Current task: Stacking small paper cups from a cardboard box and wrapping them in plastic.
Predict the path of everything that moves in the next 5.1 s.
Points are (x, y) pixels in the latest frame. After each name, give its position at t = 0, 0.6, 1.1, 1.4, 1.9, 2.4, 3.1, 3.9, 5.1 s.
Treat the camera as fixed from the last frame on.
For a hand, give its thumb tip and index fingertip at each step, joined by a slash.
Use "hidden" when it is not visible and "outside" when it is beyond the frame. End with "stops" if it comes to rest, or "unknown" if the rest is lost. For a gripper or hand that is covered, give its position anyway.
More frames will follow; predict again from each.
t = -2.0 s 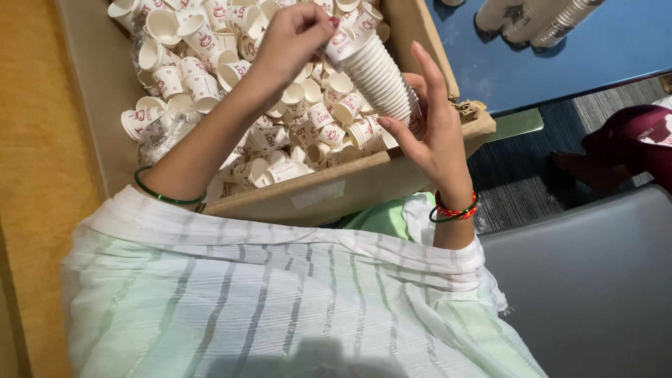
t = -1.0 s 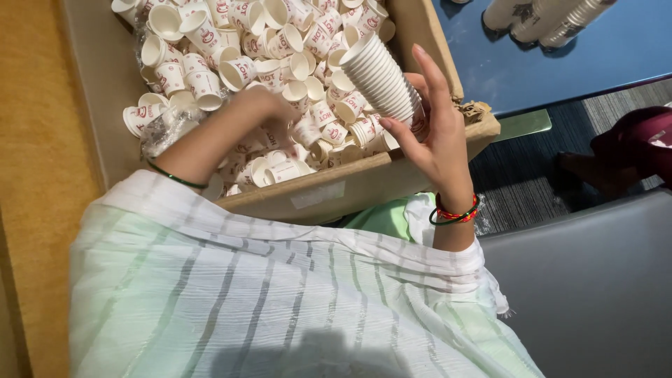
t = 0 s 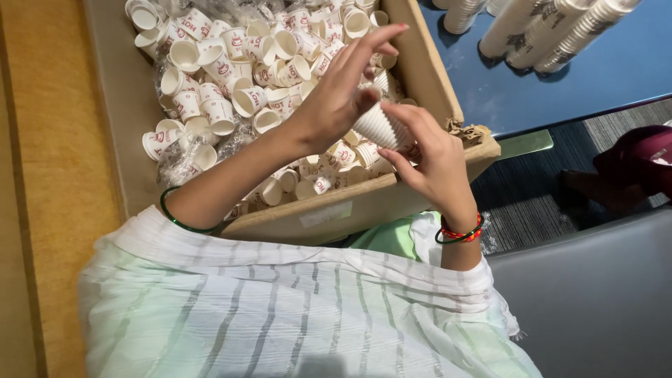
stack of paper cups: (382, 122) (368, 107) (373, 103) (383, 103) (388, 103) (393, 87) (393, 89) (399, 89) (495, 124)
left hand: (377, 103)/(394, 38) (310, 153)/(319, 132) (305, 142)/(307, 122) (311, 119)/(313, 109) (362, 50)/(355, 61) (361, 53)/(359, 54) (365, 43)/(363, 59) (317, 141)/(312, 132) (414, 125)/(423, 127)
right hand: (378, 152)/(384, 108) (378, 146)/(395, 97) (380, 136)/(397, 89) (390, 135)/(407, 87) (393, 133)/(406, 89) (396, 122)/(415, 78) (399, 124)/(409, 83) (410, 126)/(427, 86) (489, 133)/(505, 97)

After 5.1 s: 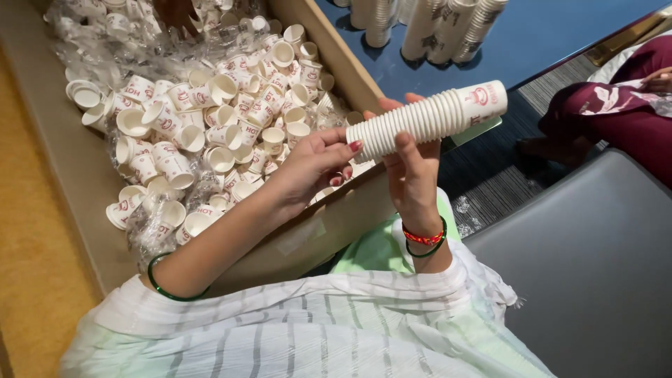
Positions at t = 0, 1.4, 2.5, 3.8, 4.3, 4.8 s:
stack of paper cups: (425, 120) (427, 67) stops
clear plastic sleeve: hidden hidden hidden (431, 201) (491, 210) (498, 46)
left hand: (354, 139)/(365, 139) (176, 101)/(168, 80) unknown
right hand: (419, 130)/(426, 95) (439, 188)/(458, 162) (510, 190)/(514, 164) (447, 172)/(449, 169) (511, 211)/(503, 160) (487, 67)/(477, 67)

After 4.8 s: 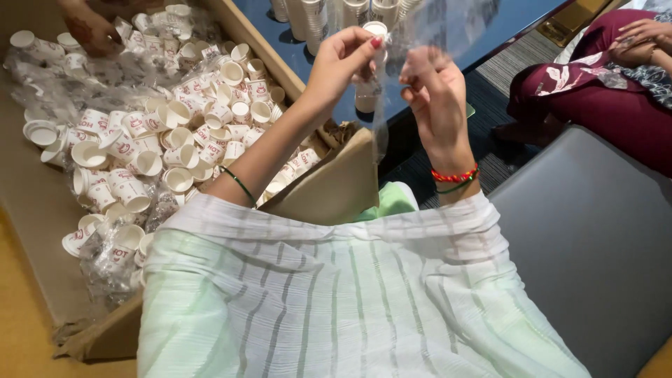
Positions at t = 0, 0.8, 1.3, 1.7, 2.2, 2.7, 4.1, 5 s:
stack of paper cups: (371, 69) (371, 69) (371, 69) (371, 69) (408, 85) (439, 191) (413, 204) (424, 232)
clear plastic sleeve: (430, 37) (385, 30) (381, 61) (380, 69) (410, 86) (434, 212) (412, 218) (425, 243)
left hand: (377, 44)/(381, 53) (360, 46)/(355, 53) (360, 75)/(355, 75) (353, 98)/(358, 94) (388, 96)/(388, 90) (447, 151)/(454, 133) (405, 176)/(416, 167) (408, 173)/(413, 169)
right hand: (420, 58)/(413, 59) (398, 43)/(396, 44) (395, 73)/(388, 78) (389, 95)/(389, 97) (411, 112)/(408, 101) (501, 158)/(459, 140) (402, 229)/(428, 156) (446, 203)/(453, 202)

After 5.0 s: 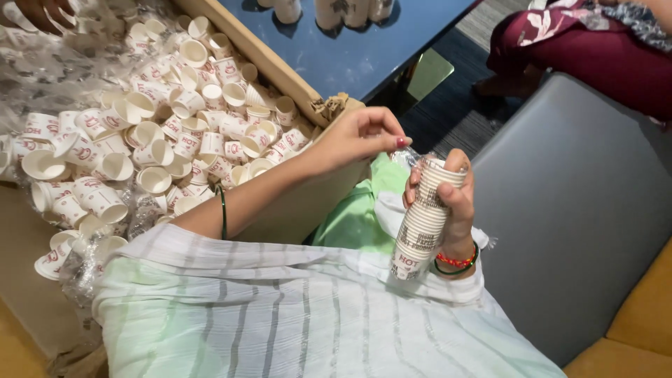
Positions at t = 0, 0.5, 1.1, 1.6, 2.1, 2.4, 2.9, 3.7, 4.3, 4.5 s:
stack of paper cups: (425, 218) (427, 185) (395, 202) (388, 193) (386, 210) (379, 207) (374, 195) outside outside outside
clear plastic sleeve: (423, 224) (427, 185) (390, 209) (382, 199) (381, 213) (375, 211) (373, 198) outside outside outside
left hand: (400, 152)/(405, 148) (429, 218)/(436, 144) (427, 190)/(437, 145) (420, 185)/(425, 139) (423, 215)/(435, 175) (418, 197)/(422, 160) (403, 152)/(408, 146) (369, 121)/(384, 139) (288, 112)/(310, 115) (160, 72)/(182, 70)
right hand: (442, 180)/(448, 177) (465, 183)/(439, 163) (448, 166)/(426, 156) (449, 173)/(451, 165) (445, 185)/(447, 179) (447, 180)/(436, 171) (407, 185)/(410, 146) (357, 36)/(377, 25) (391, 8)/outside outside

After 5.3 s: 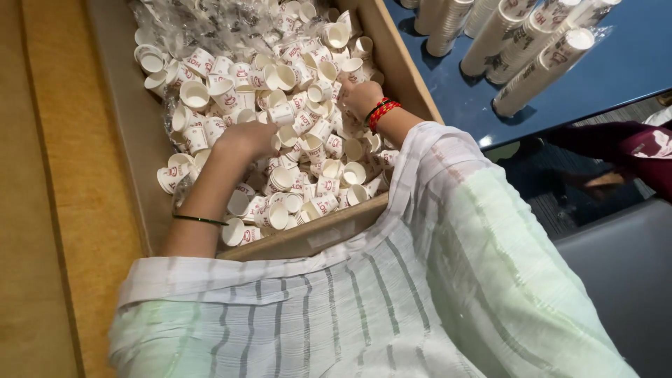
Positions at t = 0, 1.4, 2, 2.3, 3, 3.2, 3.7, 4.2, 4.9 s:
stack of paper cups: hidden (277, 121) (281, 110) (296, 121) (301, 110) (300, 99) (290, 107) (282, 115) (296, 147)
small paper cup: hidden (311, 115) (322, 101) (325, 78) (322, 73) (304, 65) (297, 93) hidden hidden
left hand: (280, 156)/(274, 139) (271, 142)/(272, 118) (290, 134)/(275, 85) (306, 146)/(286, 100) (319, 131)/(298, 90) (321, 118)/(287, 78) (304, 138)/(281, 67) (288, 150)/(283, 90) (281, 180)/(285, 140)
right hand: (358, 111)/(352, 105) (309, 138)/(295, 112) (308, 74)/(299, 75) (330, 41)/(315, 41) (342, 40)/(331, 27) (325, 43)/(316, 26) (304, 75)/(297, 61) (314, 109)/(312, 107) (349, 159)/(349, 151)

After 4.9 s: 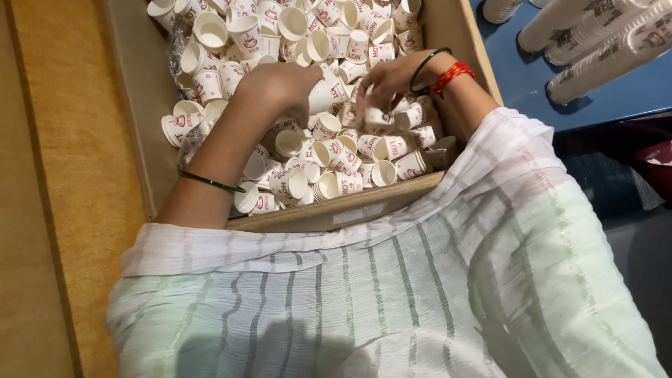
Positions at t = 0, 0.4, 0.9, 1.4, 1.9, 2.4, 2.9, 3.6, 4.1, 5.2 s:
stack of paper cups: (320, 90) (335, 62) (334, 113) (339, 47) (343, 56) (329, 97) (339, 76) (333, 60) (363, 42) (373, 75)
left hand: (299, 126)/(309, 81) (328, 97)/(329, 18) (319, 143)/(339, 85) (339, 74)/(344, 9) (339, 91)/(343, 2) (329, 113)/(354, 72) (342, 97)/(348, 51) (348, 85)/(349, 25) (357, 84)/outside (372, 106)/(404, 36)
right hand: (374, 114)/(375, 106) (348, 31)/(345, 37) (354, 99)/(354, 70) (364, 76)/(361, 67) (355, 26)/(347, 0) (362, 119)/(356, 88) (351, 35)/(347, 28) outside (377, 32)/(386, 41) (433, 47)/(433, 42)

